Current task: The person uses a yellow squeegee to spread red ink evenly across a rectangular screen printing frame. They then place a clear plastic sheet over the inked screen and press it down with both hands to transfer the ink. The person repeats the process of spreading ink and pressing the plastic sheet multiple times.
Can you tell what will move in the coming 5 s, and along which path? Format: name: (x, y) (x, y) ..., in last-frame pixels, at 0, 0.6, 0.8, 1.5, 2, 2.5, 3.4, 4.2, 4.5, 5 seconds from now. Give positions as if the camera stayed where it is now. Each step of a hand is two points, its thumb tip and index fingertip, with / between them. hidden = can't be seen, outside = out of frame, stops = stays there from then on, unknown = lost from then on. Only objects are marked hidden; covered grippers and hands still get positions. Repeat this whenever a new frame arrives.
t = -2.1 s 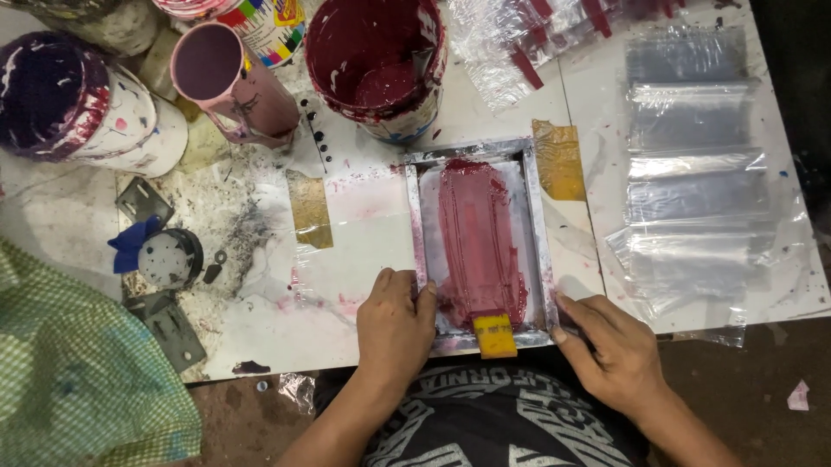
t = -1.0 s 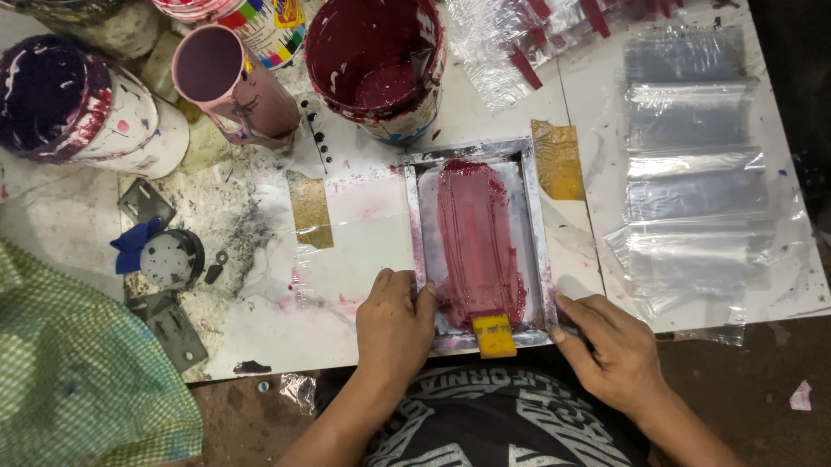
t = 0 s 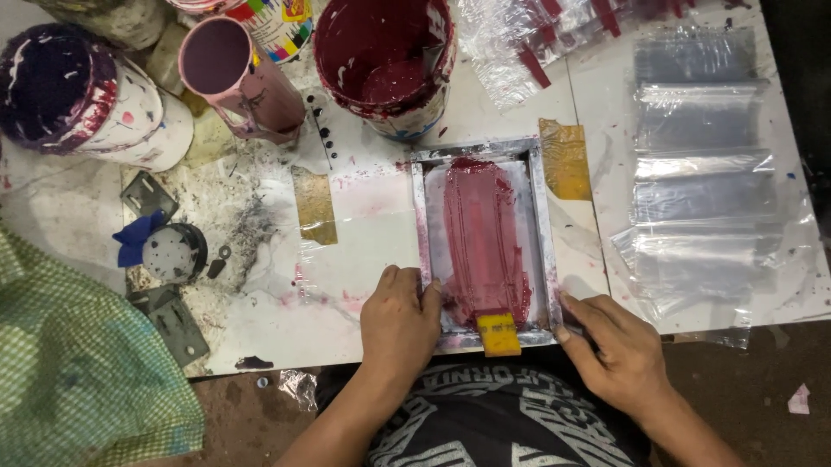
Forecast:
rectangular metal screen printing frame: (486, 244) (486, 245) (484, 245) (484, 245) (482, 246) (478, 250) (474, 247) (474, 247) (475, 246) (463, 252)
yellow squeegee: (499, 333) (499, 333) (499, 333) (499, 333) (499, 333) (499, 333) (508, 301) (522, 309) (514, 218) (477, 162)
left hand: (432, 284)/(420, 288) (431, 285)/(420, 293) (431, 285)/(420, 289) (439, 284)/(423, 246) (433, 272)/(429, 257) (456, 334)/(427, 251) (456, 352)/(431, 245) (457, 350)/(433, 252) (457, 354)/(432, 254) (444, 356)/(424, 262)
right hand: (559, 329)/(563, 294) (561, 329)/(564, 294) (560, 329)/(565, 294) (563, 329)/(559, 297) (558, 324)/(555, 296) (549, 316)/(550, 295) (523, 314)/(512, 297) (557, 320)/(527, 320) (524, 221)/(521, 209) (490, 176)/(484, 170)

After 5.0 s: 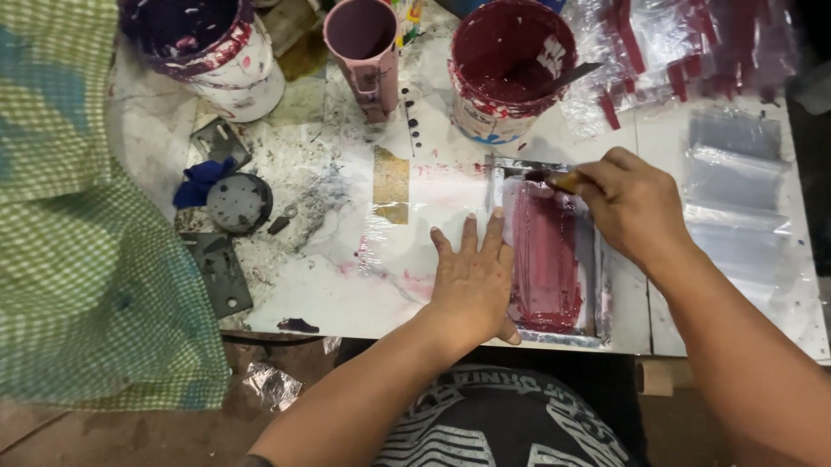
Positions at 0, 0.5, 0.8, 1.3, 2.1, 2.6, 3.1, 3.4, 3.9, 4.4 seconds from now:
yellow squeegee: (561, 180) (563, 196) (563, 190) (548, 189) (559, 183) (550, 196) (549, 243) (550, 293) (546, 195) (551, 178)
right hand: (572, 194)/(567, 188) (566, 198)/(563, 189) (571, 193)/(565, 187) (556, 197)/(554, 190) (568, 193)/(565, 185) (561, 199)/(559, 190) (567, 253)/(558, 245) (578, 305)/(553, 286) (556, 197)/(552, 188) (563, 184)/(558, 174)

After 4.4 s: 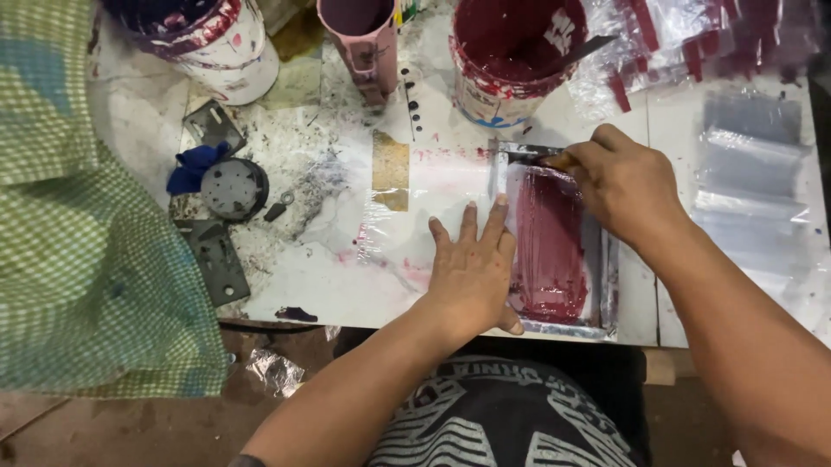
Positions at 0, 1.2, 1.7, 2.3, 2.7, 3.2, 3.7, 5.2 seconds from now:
yellow squeegee: (556, 161) (552, 181) (550, 176) (545, 282) (566, 171) (554, 161) (541, 279) (559, 204)
right hand: (569, 167)/(563, 157) (557, 189)/(558, 178) (562, 178)/(560, 171) (570, 293)/(557, 286) (575, 177)/(574, 168) (566, 169)/(565, 159) (566, 298)/(552, 284) (570, 214)/(570, 200)

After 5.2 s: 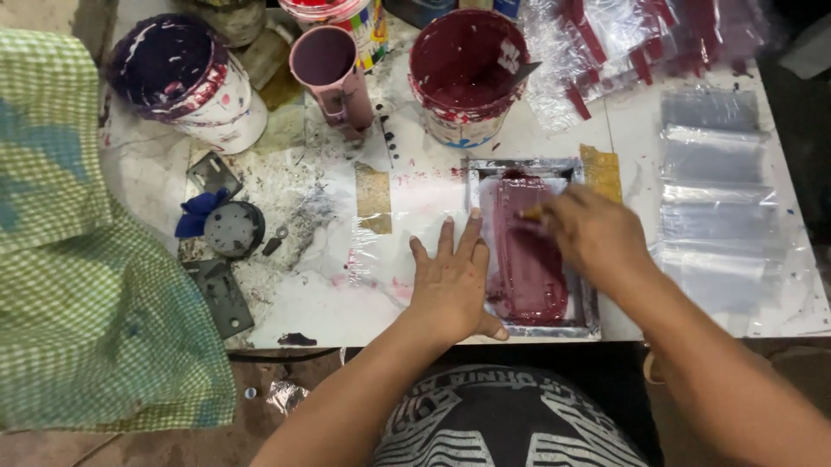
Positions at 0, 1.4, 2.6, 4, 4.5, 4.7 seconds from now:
rectangular metal screen printing frame: (532, 248) (530, 248) (538, 244) (539, 247) (536, 240) (498, 249)
yellow squeegee: (534, 214) (527, 315) (473, 326) stops
left hand: (504, 339)/(481, 248) (506, 335)/(482, 248) (485, 250)/(464, 240) (486, 250)/(470, 254) (479, 245)/(463, 249) (445, 255)/(427, 258)
right hand: (542, 223)/(541, 210) (538, 333)/(533, 322) (605, 243)/(613, 251) (613, 243)/(617, 250) stops

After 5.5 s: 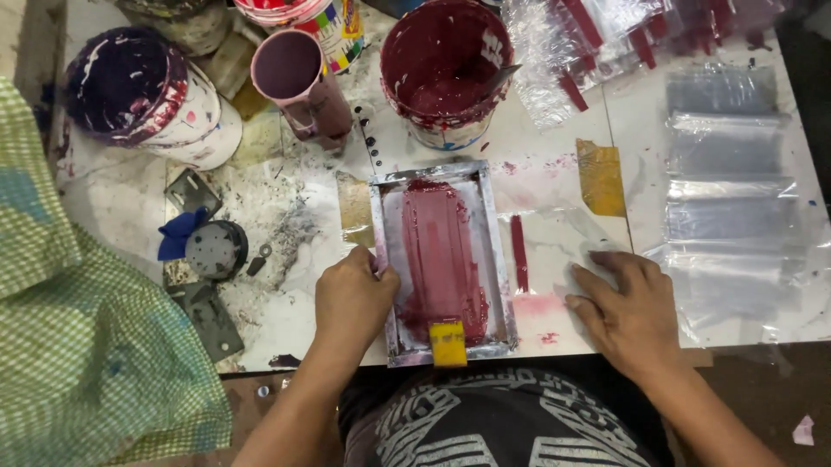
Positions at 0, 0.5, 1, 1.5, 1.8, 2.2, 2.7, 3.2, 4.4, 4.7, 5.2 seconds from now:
rectangular metal screen printing frame: (441, 263) (444, 261) (448, 260) (458, 261) (463, 259) (462, 260) (462, 262) (461, 262) (473, 259) (478, 258) (492, 257)
clear plastic sheet with red stripe: (543, 252) (554, 255) (561, 254) (567, 254) stops
left hand: (388, 276)/(375, 280) (390, 273)/(377, 277) (391, 271)/(380, 274) (400, 269)/(388, 272) (404, 269)/(393, 274) (402, 270)/(391, 275) (401, 274)/(390, 277) (402, 273)/(391, 277) (412, 271)/(402, 273) (418, 269)/(407, 274) (429, 269)/(418, 273)
right hand: (569, 293)/(571, 269) (580, 286)/(588, 270) (589, 286)/(598, 272) (595, 281)/(606, 269) (595, 283)/(605, 265) (601, 280)/(615, 262) (596, 280)/(605, 266) (597, 279)/(606, 264) (601, 292)/(605, 275) (580, 336)/(580, 314) (573, 353)/(570, 333)

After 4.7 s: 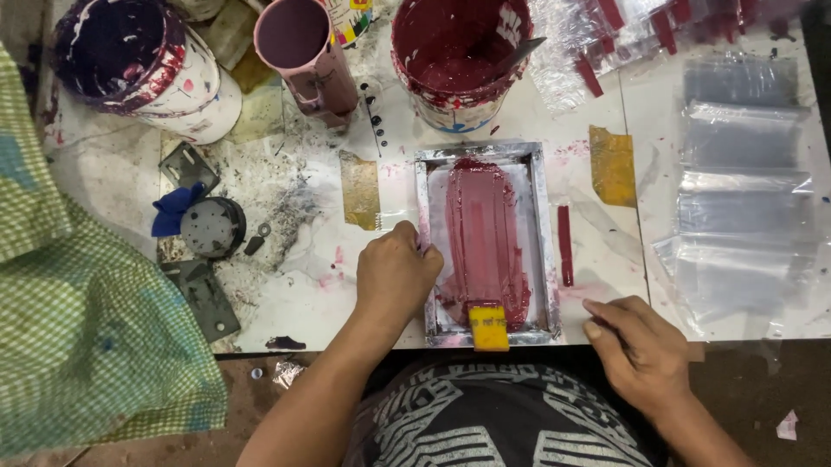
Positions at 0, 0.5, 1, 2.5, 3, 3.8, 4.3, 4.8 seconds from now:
left hand: (425, 253)/(413, 258) (437, 254)/(424, 257) stops
right hand: (590, 325)/(591, 303) (582, 343)/(580, 322) stops

